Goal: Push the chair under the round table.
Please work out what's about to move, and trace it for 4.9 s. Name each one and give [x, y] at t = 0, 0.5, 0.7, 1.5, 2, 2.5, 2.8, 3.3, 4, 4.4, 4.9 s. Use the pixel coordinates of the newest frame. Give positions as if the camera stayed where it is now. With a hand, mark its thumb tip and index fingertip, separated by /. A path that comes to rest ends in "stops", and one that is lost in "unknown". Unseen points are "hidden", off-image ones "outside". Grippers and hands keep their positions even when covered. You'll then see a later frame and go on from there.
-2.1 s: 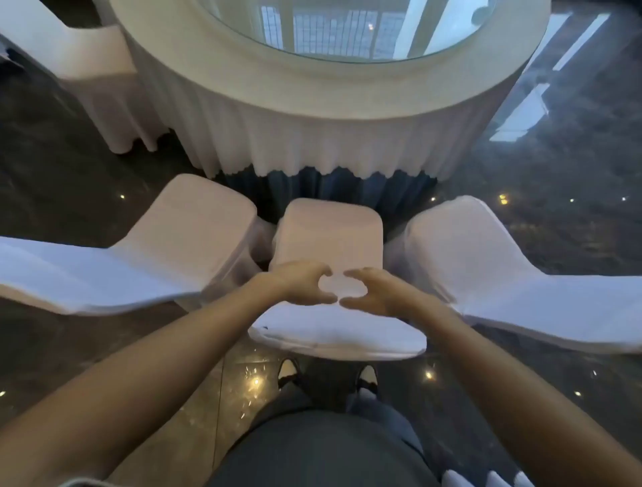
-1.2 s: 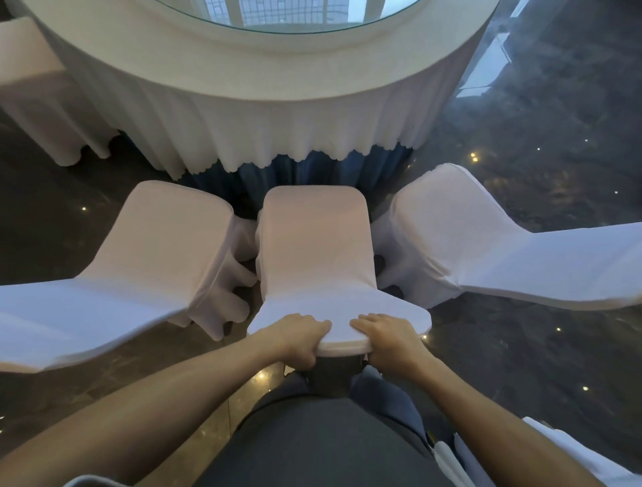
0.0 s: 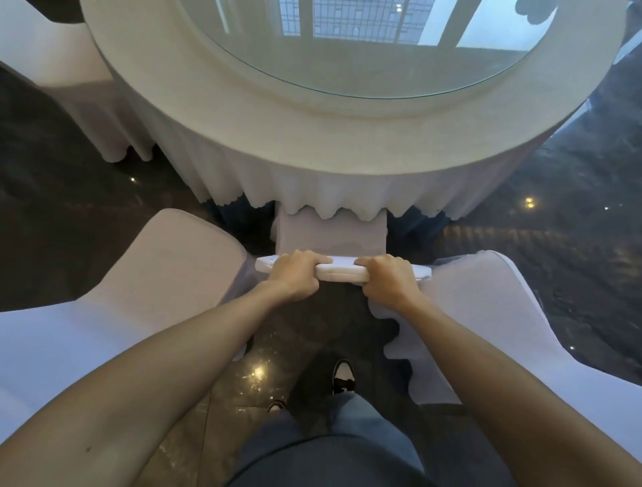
white covered chair: [333, 249] [329, 260] [321, 262] [335, 257] stops
white covered chair: [135, 301] [135, 301] [135, 301] [135, 301] [129, 310] [131, 287] [156, 257] [183, 225] [181, 219] [168, 222] [260, 268]
left hand: [315, 277]/[330, 257] [278, 297]/[298, 264] [230, 304]/[253, 272] outside outside outside outside [69, 255]/[87, 247] [84, 256]/[114, 239] [129, 262]/[143, 251] [286, 311]/[302, 289]
right hand: [365, 280]/[356, 267] [332, 298]/[344, 271] [270, 314]/[290, 278] outside outside outside/[4, 362] [73, 320]/[77, 310] [150, 276]/[149, 263] [153, 262]/[155, 244] [155, 272]/[167, 243] [312, 377]/[328, 344]

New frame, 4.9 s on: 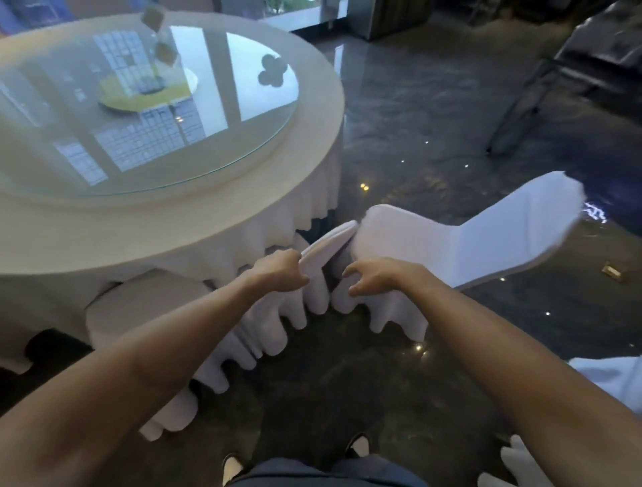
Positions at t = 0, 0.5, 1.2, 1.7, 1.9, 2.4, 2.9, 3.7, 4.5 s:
white covered chair: [441, 256] [441, 256] [441, 256] [421, 256] [417, 257] [391, 246] [362, 226] [346, 223] [346, 223]
left hand: [306, 278]/[302, 264] [464, 206]/[447, 174] [582, 206]/[547, 196] [571, 230]/[547, 214] [563, 229]/[546, 211] [502, 213]/[502, 205] [443, 182]/[440, 179] [407, 179]/[404, 174] [403, 180]/[405, 172]
right hand: [352, 291]/[344, 276] [500, 215]/[499, 179] [574, 192]/[554, 187] [573, 201]/[555, 201] [566, 202]/[555, 203] [517, 186]/[511, 187] [464, 159]/[450, 159] [435, 163]/[427, 168] [433, 160]/[427, 165]

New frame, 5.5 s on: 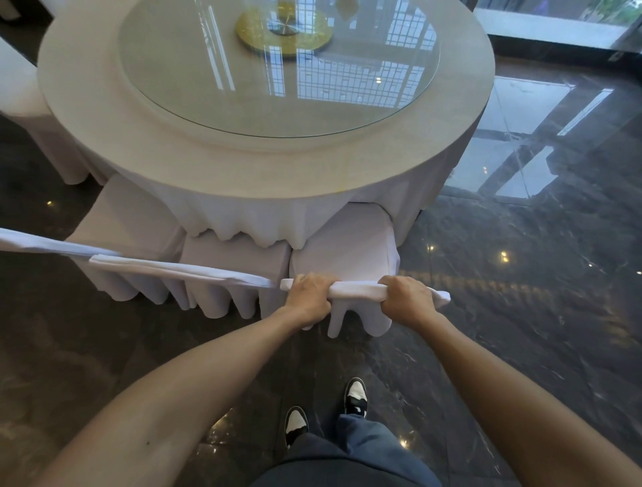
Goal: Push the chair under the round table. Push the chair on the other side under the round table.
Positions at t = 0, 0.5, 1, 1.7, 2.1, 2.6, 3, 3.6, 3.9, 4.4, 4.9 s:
white covered chair: [346, 271] [345, 275] [356, 272] [305, 300] [305, 300] [305, 300] hidden hidden hidden hidden hidden
left hand: [322, 297]/[340, 284] [324, 308]/[335, 288] [360, 306]/[346, 293] [503, 212]/[485, 203] [568, 149]/[547, 128] [572, 97]/[550, 96] [563, 57]/[545, 60] outside outside outside outside
right hand: [390, 301]/[378, 286] [379, 306]/[376, 288] [391, 312]/[385, 286] [576, 228]/[559, 226] [602, 160]/[601, 147] [592, 98]/[593, 89] [582, 60]/[577, 61] outside outside outside outside

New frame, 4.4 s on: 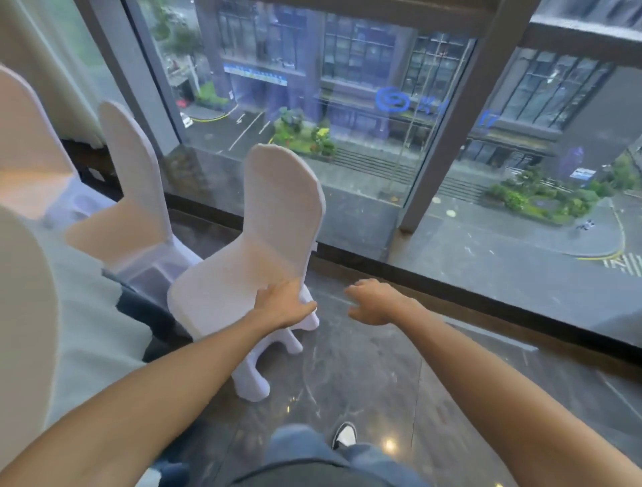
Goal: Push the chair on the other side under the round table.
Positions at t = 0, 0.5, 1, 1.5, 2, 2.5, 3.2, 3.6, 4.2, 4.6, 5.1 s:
white covered chair: [256, 266] [256, 266] [256, 266] [263, 247] [246, 251] [190, 274] [161, 283] [162, 278] [188, 349] stops
white covered chair: [135, 221] [135, 221] [135, 221] [135, 221] [135, 221] [135, 221] [135, 221] [135, 221] [135, 221] [128, 221] [113, 236]
left hand: [317, 297]/[304, 282] [320, 194]/[295, 185] [298, 157]/[273, 164] [309, 164]/[289, 170] [283, 167]/[261, 169] [218, 183]/[195, 184] [178, 187]/[156, 191] [153, 162]/[142, 172] [136, 117]/[106, 129] [141, 127]/[133, 132] [105, 138]/[93, 144]
right hand: [348, 305]/[348, 289] [337, 188]/[318, 170] [295, 151]/[275, 145] [284, 160]/[274, 163] [258, 160]/[252, 168] [193, 169]/[191, 178] [151, 173]/[151, 181] [137, 158]/[128, 170] [132, 113]/[102, 114] [125, 117]/[114, 124] [81, 119]/[79, 128]

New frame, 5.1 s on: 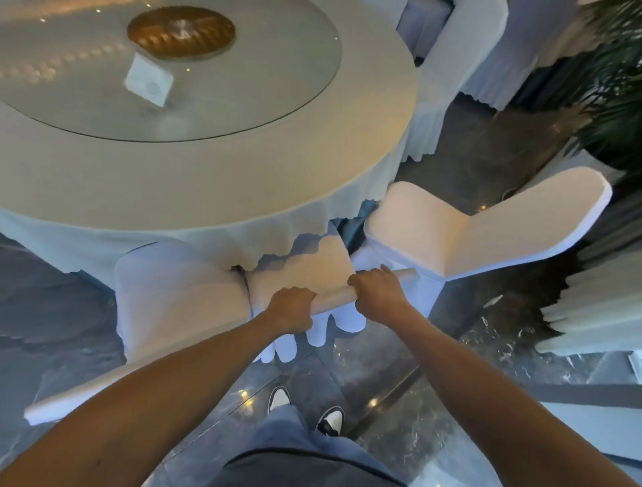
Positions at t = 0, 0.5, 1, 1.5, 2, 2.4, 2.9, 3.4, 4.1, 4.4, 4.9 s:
white covered chair: [316, 291] [315, 280] [315, 281] [315, 280] [313, 281] [316, 269] stops
white covered chair: [456, 241] [456, 241] [456, 241] [456, 241] [456, 241] [456, 241] [456, 241] [456, 241] [427, 222] [400, 217] [394, 221]
left hand: [310, 318]/[316, 300] [322, 293]/[324, 278] [322, 285]/[324, 264] [324, 285]/[324, 269] [372, 275]/[361, 265] [468, 234]/[457, 215] [564, 205]/[537, 185] [624, 220]/[580, 201] [539, 198]/[531, 179] [480, 191]/[482, 180] [467, 196]/[470, 190]
right hand: [366, 295]/[355, 289] [368, 268]/[361, 265] [364, 263]/[358, 255] [371, 264]/[364, 263] [393, 262]/[380, 243] [486, 229]/[473, 210] [563, 190]/[552, 168] [606, 200]/[587, 176] [555, 189]/[552, 179] [502, 179]/[500, 179] [486, 191]/[479, 190]

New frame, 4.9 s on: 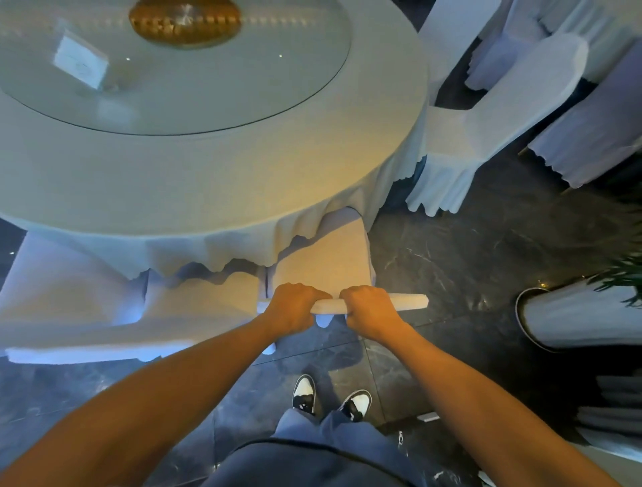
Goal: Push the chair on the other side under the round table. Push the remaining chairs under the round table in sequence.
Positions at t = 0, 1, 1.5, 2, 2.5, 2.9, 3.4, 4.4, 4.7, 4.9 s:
white covered chair: [326, 281] [330, 295] stops
white covered chair: [471, 136] [471, 136] [471, 136] [471, 136] [471, 136] [471, 136] [471, 136] [443, 110] [431, 109] [431, 109]
left hand: [314, 309]/[331, 300] [372, 282]/[365, 272] [463, 213]/[449, 209] [513, 143]/[495, 139] [520, 66]/[500, 63] [530, 53]/[509, 48] [593, 55]/[555, 68] [535, 44]/[523, 45] [519, 36]/[509, 39] [514, 33]/[506, 34]
right hand: [349, 311]/[346, 304] [404, 300]/[392, 289] [517, 220]/[501, 215] [536, 149]/[523, 143] [537, 59]/[530, 55] [542, 36]/[535, 33] [567, 34]/[555, 41] [530, 24]/[524, 27] [510, 19]/[507, 20] [508, 15]/[504, 13]

